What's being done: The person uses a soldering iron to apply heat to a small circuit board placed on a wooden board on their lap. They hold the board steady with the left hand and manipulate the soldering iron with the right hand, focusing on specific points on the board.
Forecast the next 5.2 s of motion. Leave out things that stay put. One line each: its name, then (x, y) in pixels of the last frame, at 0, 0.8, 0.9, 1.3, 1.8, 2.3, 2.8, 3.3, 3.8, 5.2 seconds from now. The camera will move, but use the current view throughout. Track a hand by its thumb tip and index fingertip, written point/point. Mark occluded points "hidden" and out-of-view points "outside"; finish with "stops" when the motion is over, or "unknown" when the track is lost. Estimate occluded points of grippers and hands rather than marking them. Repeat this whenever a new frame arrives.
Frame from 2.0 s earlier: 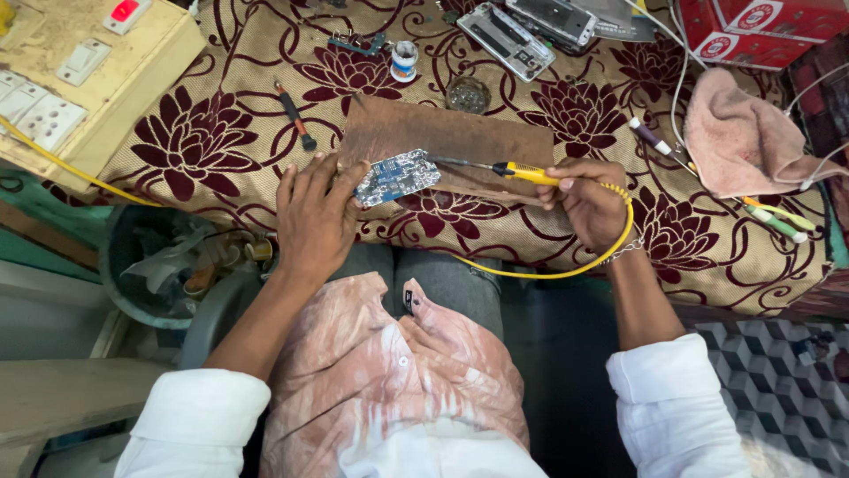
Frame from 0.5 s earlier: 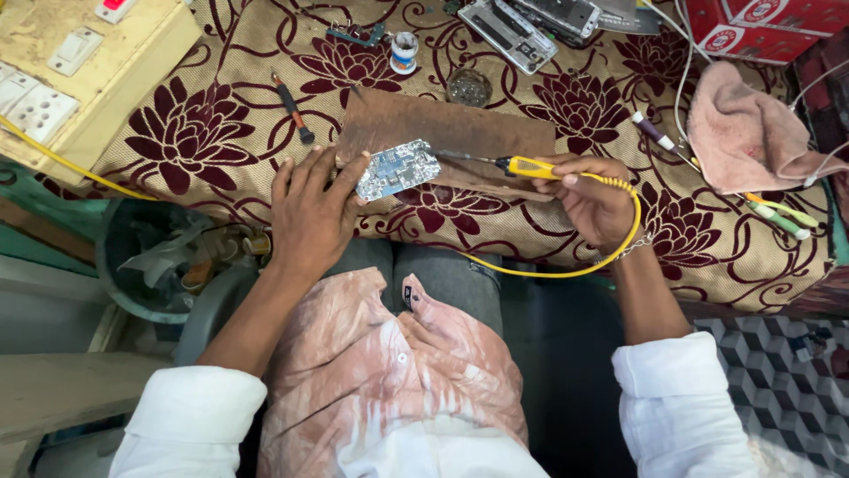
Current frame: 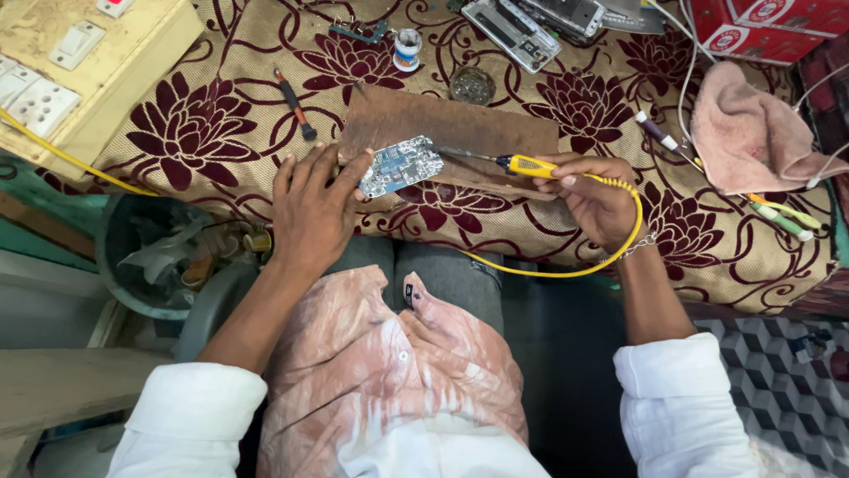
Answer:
left hand: (355, 192)/(365, 152) (381, 198)/(355, 143) (380, 195)/(355, 141) (390, 195)/(362, 143) (386, 196)/(363, 143) (388, 195)/(361, 142) (386, 197)/(361, 141) stops
right hand: (568, 180)/(557, 171) (570, 174)/(558, 169) (568, 174)/(557, 168) (566, 175)/(553, 170) (550, 178)/(541, 167) (572, 170)/(560, 162) (580, 169)/(565, 161) (581, 165)/(567, 158) (586, 146)/(563, 152) (596, 134)/(577, 152)

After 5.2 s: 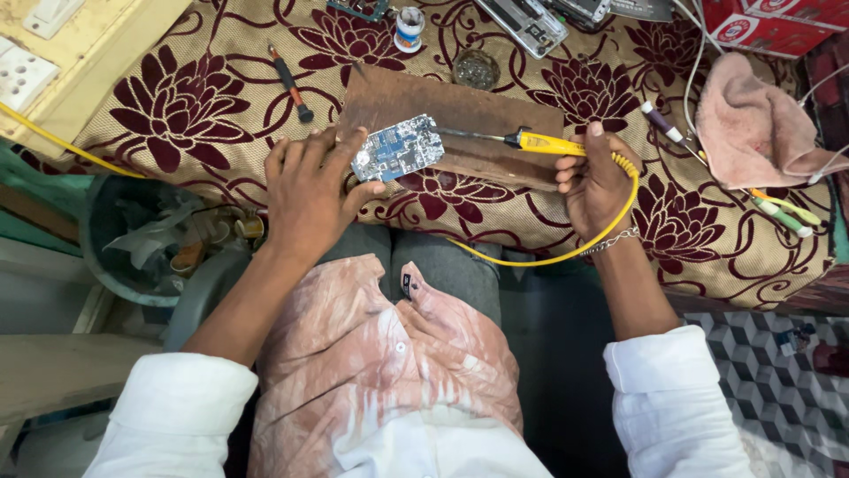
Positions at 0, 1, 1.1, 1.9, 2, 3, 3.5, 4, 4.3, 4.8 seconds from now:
right hand: (599, 125)/(579, 142) (607, 125)/(582, 145) (608, 125)/(583, 145) (604, 131)/(578, 147) (600, 133)/(578, 148) (609, 133)/(577, 139) (605, 136)/(575, 139) (614, 134)/(578, 139) (622, 136)/(580, 141) (615, 131)/(580, 144)

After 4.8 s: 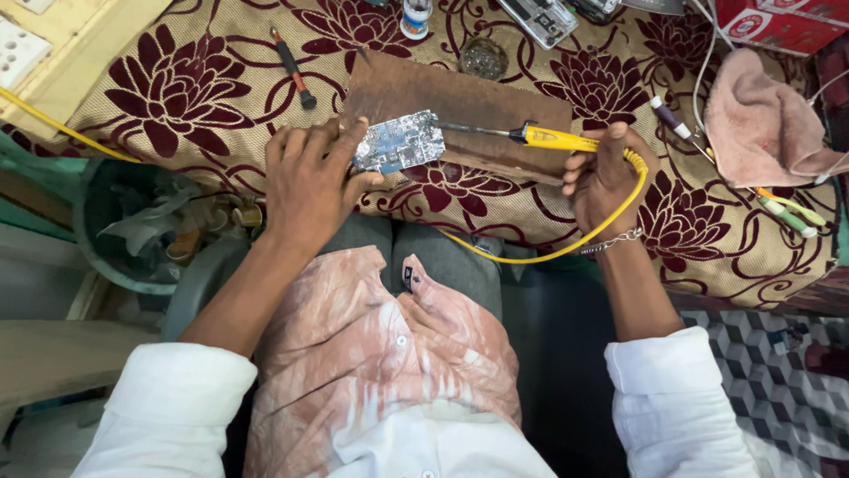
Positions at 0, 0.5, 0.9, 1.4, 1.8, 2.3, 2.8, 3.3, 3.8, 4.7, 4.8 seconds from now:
small blue circuit board: (399, 142) (395, 143) (393, 141) (393, 142) (392, 133) (385, 122) (383, 131) (380, 132) (395, 139) stops
yellow soldering iron: (539, 137) (533, 140) (530, 141) (528, 142) (526, 132) (499, 133) (510, 128) (513, 121) (566, 126) (541, 129) (539, 129)
left hand: (380, 181)/(361, 120) (372, 175)/(355, 120) (371, 172)/(353, 118) (365, 169)/(349, 116) (374, 179)/(348, 115) (374, 168)/(342, 107) (371, 166)/(334, 102) (367, 169)/(322, 102) (375, 176)/(354, 115) (379, 167)/(350, 111) (380, 168)/(350, 110)
right hand: (622, 126)/(586, 138) (612, 119)/(590, 151) (611, 119)/(593, 158) (608, 121)/(594, 161) (597, 123)/(587, 140) (538, 157)/(542, 129) (549, 150)/(540, 136) (542, 150)/(550, 129) (629, 130)/(605, 132) (578, 139)/(574, 124) (572, 141)/(572, 124)

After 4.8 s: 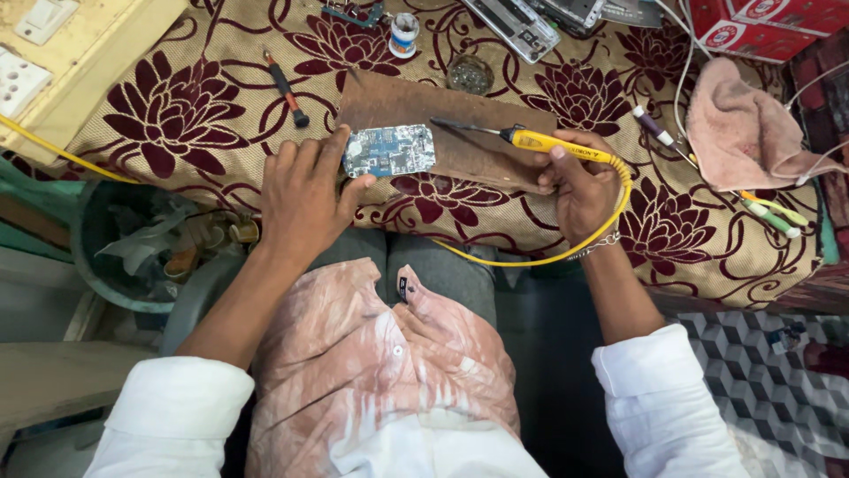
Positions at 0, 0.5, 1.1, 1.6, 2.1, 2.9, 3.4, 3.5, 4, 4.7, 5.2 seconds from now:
yellow soldering iron: (528, 139) (527, 139) (527, 138) (525, 138) (526, 137) (534, 144) (526, 141) (525, 141) (524, 138) (513, 140) (503, 145)
right hand: (560, 150)/(559, 134) (555, 152)/(558, 134) (553, 153)/(557, 134) (554, 151)/(556, 133) (554, 150)/(555, 133) (586, 139)/(562, 137) (571, 139)/(555, 136) (571, 139)/(554, 136) (565, 137)/(553, 137) (549, 146)/(542, 139) (535, 157)/(529, 144)

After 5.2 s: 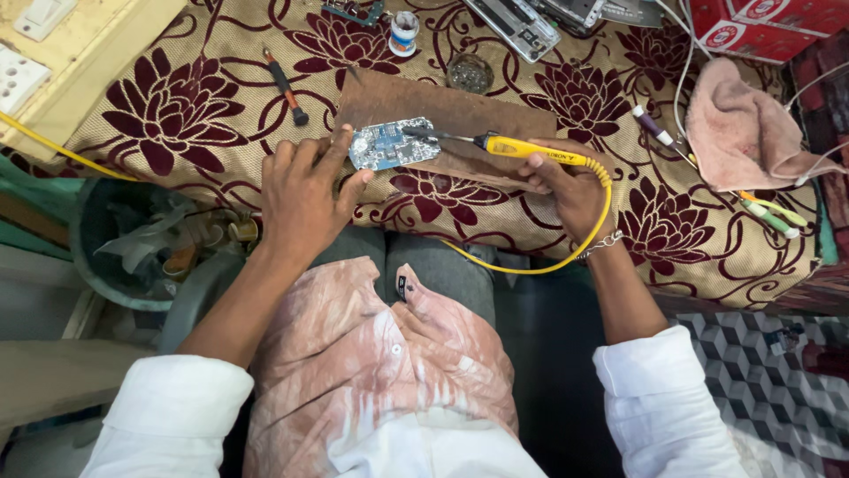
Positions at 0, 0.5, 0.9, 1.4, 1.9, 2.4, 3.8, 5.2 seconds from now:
yellow soldering iron: (503, 145) (509, 144) (508, 143) (513, 147) (526, 158) (522, 143) (521, 148) (532, 141)
left hand: (369, 177)/(346, 129) (369, 177)/(348, 130) (369, 177)/(348, 129) (368, 176)/(347, 127) (373, 181)/(361, 138) stops
right hand: (535, 156)/(528, 144) (544, 154)/(539, 141) (542, 156)/(537, 145) (551, 152)/(542, 148) (572, 148)/(563, 150) (565, 142)/(555, 144) (566, 143)/(556, 147) (578, 134)/(567, 138)

